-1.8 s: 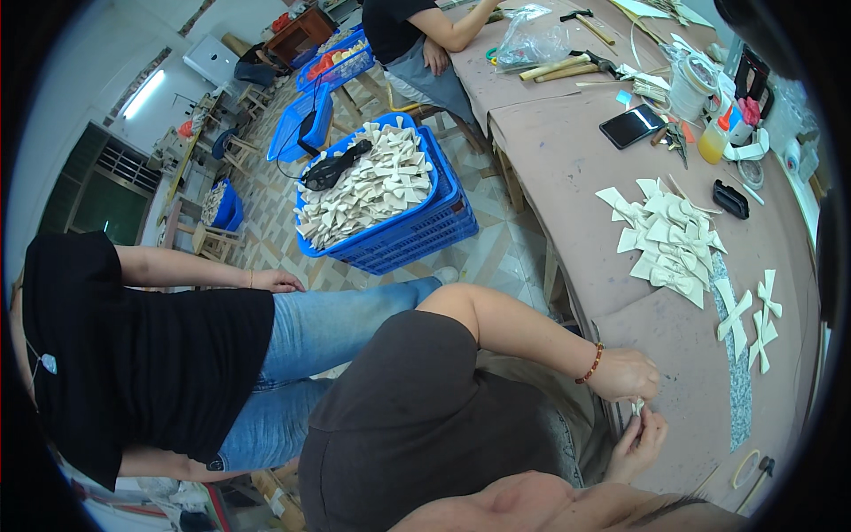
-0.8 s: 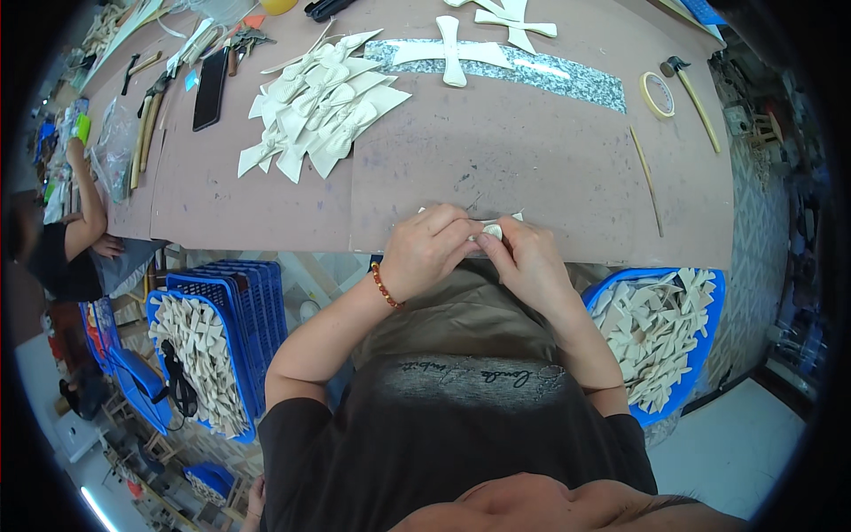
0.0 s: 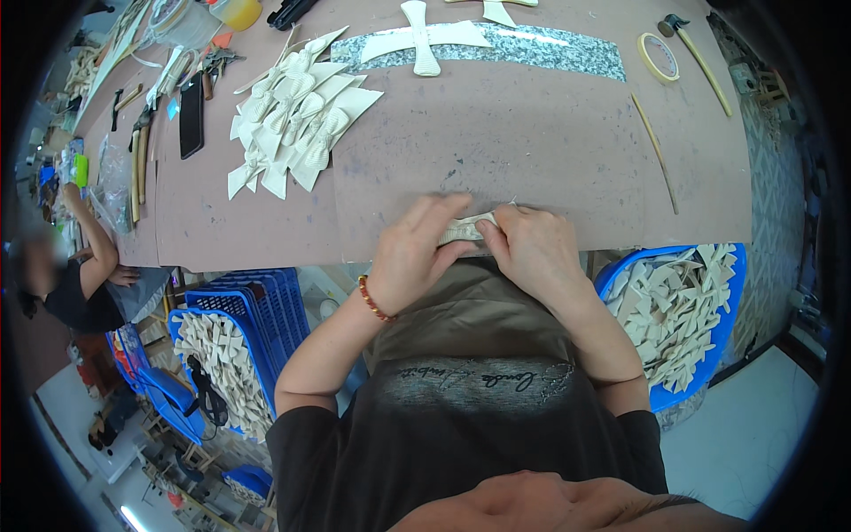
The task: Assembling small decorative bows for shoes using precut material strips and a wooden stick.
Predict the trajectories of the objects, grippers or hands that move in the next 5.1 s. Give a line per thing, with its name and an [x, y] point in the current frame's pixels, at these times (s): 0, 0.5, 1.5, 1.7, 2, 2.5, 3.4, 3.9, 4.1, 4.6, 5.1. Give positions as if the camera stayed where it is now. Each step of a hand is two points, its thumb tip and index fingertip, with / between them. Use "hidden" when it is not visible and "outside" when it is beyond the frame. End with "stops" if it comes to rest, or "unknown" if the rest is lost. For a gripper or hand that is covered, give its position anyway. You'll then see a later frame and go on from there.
cream bow piece: [467, 227] [463, 224] [293, 174] [261, 167] stops
cream bow piece: [420, 37] [420, 37] [420, 37] [420, 37] [433, 40] [475, 129] [510, 182] [503, 179] [502, 171] [507, 167] [501, 152]
left hand: [465, 242]/[462, 221] [436, 250]/[448, 235] [307, 115]/[288, 82] [389, 35]/[374, 4] [445, 27]/[421, 5] [463, 97]/[466, 92] [497, 174]/[506, 164] [505, 199]/[498, 180] [502, 189]/[490, 173] [517, 212]/[509, 211] [509, 180]/[494, 173]
right hand: [489, 228]/[508, 231] [495, 236]/[492, 229] [667, 509]/[673, 486] [682, 513]/[690, 483] [684, 489]/[691, 450] [522, 184]/[522, 151] [517, 206]/[506, 199] [518, 161]/[521, 164] [522, 152]/[526, 161] [542, 159]/[535, 166] [535, 154]/[533, 134]

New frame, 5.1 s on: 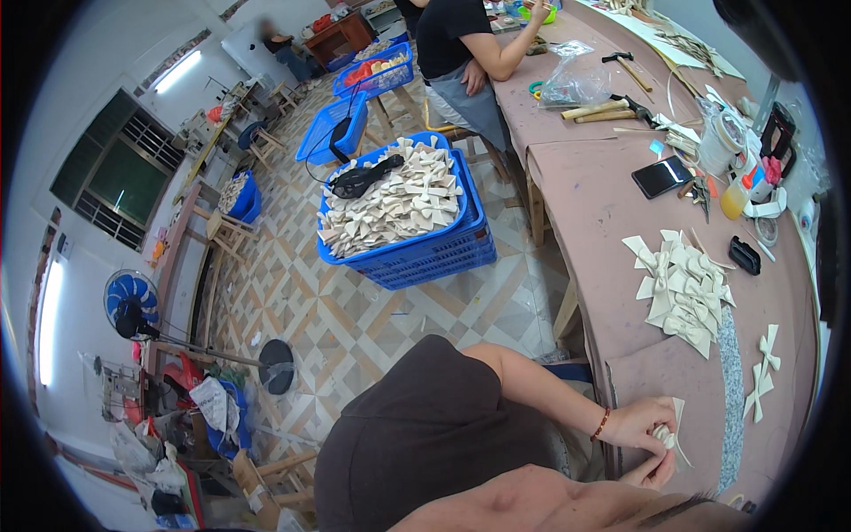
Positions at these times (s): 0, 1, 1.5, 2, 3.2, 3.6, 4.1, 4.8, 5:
cream bow piece: [668, 434] [650, 456] [627, 459] [625, 465] [618, 458] [637, 466] [634, 451] [619, 467] [602, 450]
left hand: [661, 446]/[663, 435] [646, 459]/[666, 445] [615, 466]/[653, 450] [614, 474]/[635, 469] [609, 458]/[624, 464] [634, 458]/[634, 440] [632, 453]/[619, 453] [602, 471]/[609, 459] [596, 450]/[604, 440]
right hand: [660, 454]/[671, 448] [652, 464]/[653, 457] [629, 463]/[633, 458] [636, 456]/[636, 452] [614, 465]/[618, 463] [632, 470]/[632, 472] [632, 460]/[633, 461] [619, 470]/[615, 460] [606, 460]/[604, 458]

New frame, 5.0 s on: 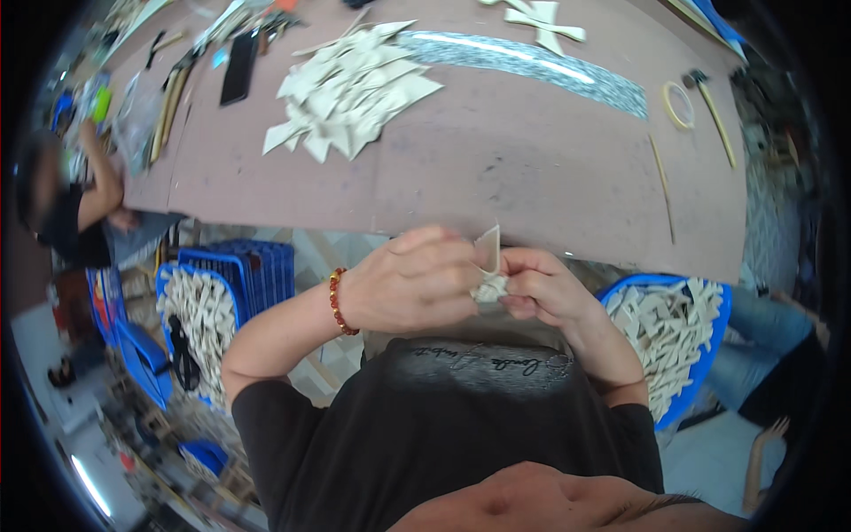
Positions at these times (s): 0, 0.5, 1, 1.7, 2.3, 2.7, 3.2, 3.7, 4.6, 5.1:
cream bow piece: [489, 282] [493, 250] [525, 240] [490, 232] [508, 212] [504, 213] [511, 220] [492, 206] [532, 226] [524, 225]
left hand: [475, 305]/[465, 295] [483, 250]/[470, 260] [491, 237]/[491, 254] [478, 232]/[476, 250] [491, 231]/[474, 225] [496, 202]/[476, 204] [493, 209]/[474, 211] [486, 207]/[467, 212] [511, 230]/[524, 216] [517, 234]/[523, 220]
right hand: [508, 278]/[504, 281] [510, 252]/[512, 269] [547, 241]/[543, 254] [503, 241]/[501, 255] [528, 227]/[542, 236] [517, 220]/[529, 228] [521, 230]/[534, 226] [502, 221]/[512, 217] [551, 240]/[557, 241] [531, 224]/[539, 225]

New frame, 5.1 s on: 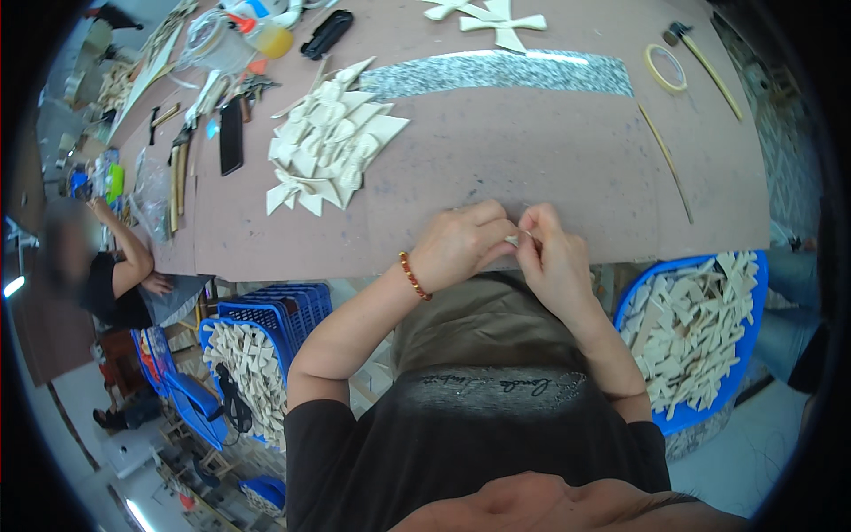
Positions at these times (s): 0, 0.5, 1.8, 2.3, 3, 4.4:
cream bow piece: [513, 239] [510, 243] hidden hidden hidden [325, 155]
cream bow piece: [503, 23] [503, 23] [498, 22] [504, 126] [500, 136] [510, 134]
cream bow piece: [453, 7] [453, 7] [453, 7] [453, 7] [453, 7] [461, 73]
left hand: [508, 249]/[512, 234] [497, 251]/[500, 232] [359, 127]/[353, 104] [349, 130]/[344, 110] [352, 124]/[348, 106] [473, 99]/[477, 88]
right hand: [520, 237]/[528, 236] [525, 238]/[530, 232] [512, 37]/[500, 26] [536, 167]/[517, 137] [529, 148]/[522, 127] [563, 160]/[558, 144]

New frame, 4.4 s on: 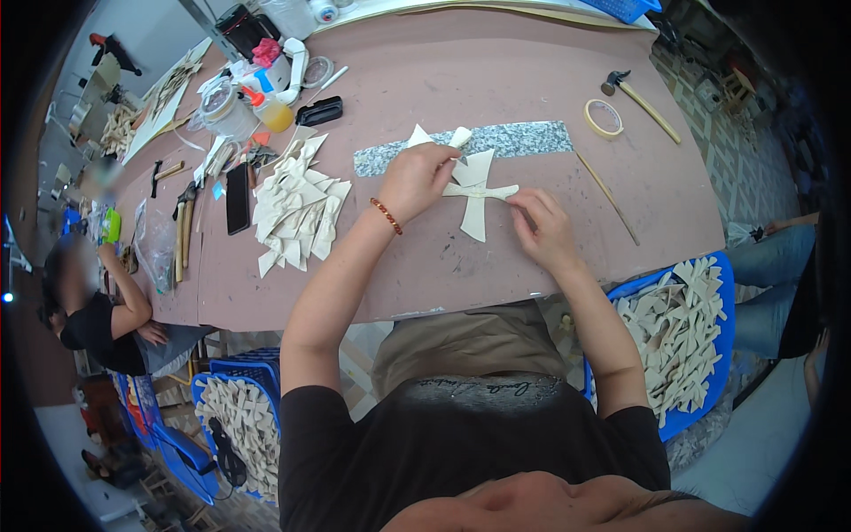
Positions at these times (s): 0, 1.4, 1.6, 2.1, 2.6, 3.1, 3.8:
cream bow piece: [476, 193] [468, 202] [471, 209] [488, 222] [476, 239] [470, 214] [500, 210]
cream bow piece: [436, 146] [435, 166] stops
thin wooden stick: [608, 196] [606, 167] [546, 224] [505, 238] [489, 262] [500, 246] [606, 196]
left hand: [446, 167]/[449, 158] [460, 191]/[460, 191] [457, 190]/[458, 195] [470, 208]/[475, 217] [449, 220]/[471, 235] [428, 198]/[450, 215] [471, 225]/[479, 229]
right hand: [521, 210]/[515, 197] [613, 195]/[615, 194] [569, 239]/[568, 237] [523, 255]/[523, 245] [503, 277]/[498, 290] [537, 264]/[531, 277] [496, 242]/[494, 221]

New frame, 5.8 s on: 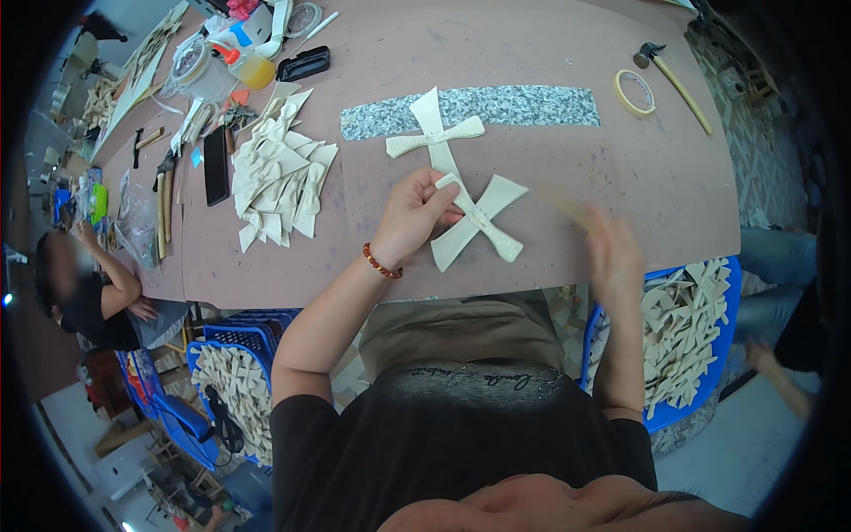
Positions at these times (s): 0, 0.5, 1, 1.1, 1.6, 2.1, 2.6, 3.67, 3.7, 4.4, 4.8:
cream bow piece: [477, 218] [480, 214] [500, 236] [497, 236] [495, 216] [468, 223] [474, 229] [469, 225] [471, 223] [476, 230] [468, 243]
thin wooden stick: [569, 210] [505, 225] [507, 244] [503, 244] [518, 240] [637, 202] stops
left hand: [455, 188]/[457, 190] [449, 186]/[453, 186] [478, 217]/[482, 216] [468, 205]/[478, 212] [449, 188]/[464, 201] [466, 196]/[466, 194] [461, 211]/[463, 209] [456, 228]/[455, 222] [455, 225]/[455, 220] [473, 248]/[469, 233] [468, 258]/[451, 227]
right hand: [599, 228]/[597, 211] [536, 254]/[537, 241] [514, 257]/[516, 260] [511, 258]/[514, 263] [546, 255]/[540, 272] [578, 217]/[576, 200] [475, 254]/[469, 246] [484, 235]/[476, 229] [484, 236]/[477, 228] [486, 236]/[485, 227] [474, 250]/[474, 252]

